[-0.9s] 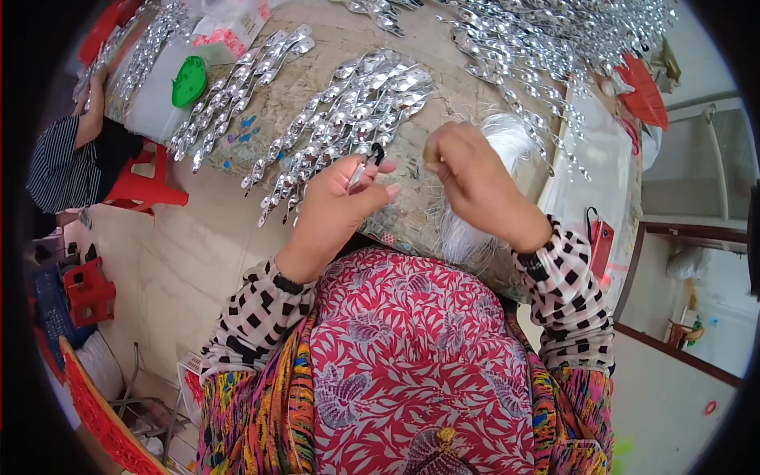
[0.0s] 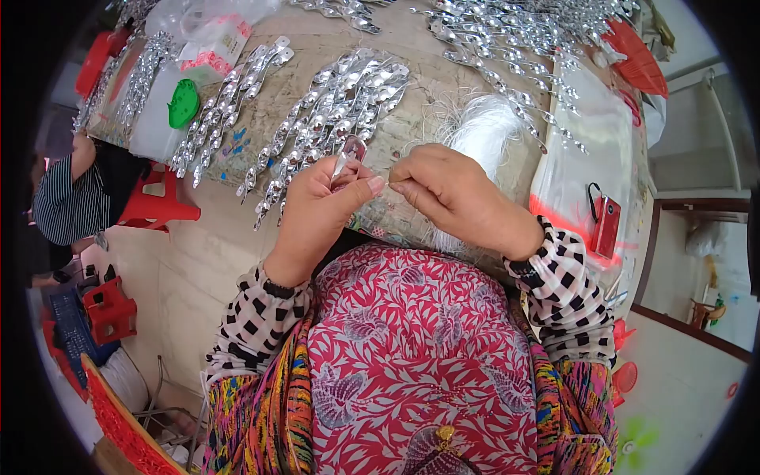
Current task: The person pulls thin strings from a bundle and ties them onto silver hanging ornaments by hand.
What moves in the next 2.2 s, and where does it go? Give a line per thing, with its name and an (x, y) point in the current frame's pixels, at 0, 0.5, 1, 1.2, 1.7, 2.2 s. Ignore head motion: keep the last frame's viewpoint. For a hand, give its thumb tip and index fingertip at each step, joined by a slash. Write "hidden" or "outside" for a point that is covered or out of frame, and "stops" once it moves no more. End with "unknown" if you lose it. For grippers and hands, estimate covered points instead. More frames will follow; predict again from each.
silver twisted hanging ornament: (344, 164) (371, 165) (387, 168) (393, 169) (401, 176) (402, 177)
thin white string: (387, 183) (397, 183) (406, 183) (413, 180) (412, 165) (413, 166)
left hand: (377, 184)/(372, 180) (359, 165)/(386, 167) (373, 178)/(389, 168) (380, 181)/(395, 170) (390, 193)/(404, 177) (391, 193)/(402, 177)
right hand: (405, 186)/(400, 178) (544, 66)/(525, 54) (426, 199)/(423, 193) (427, 197)/(425, 192) (430, 188)/(430, 186) (432, 190)/(428, 187)

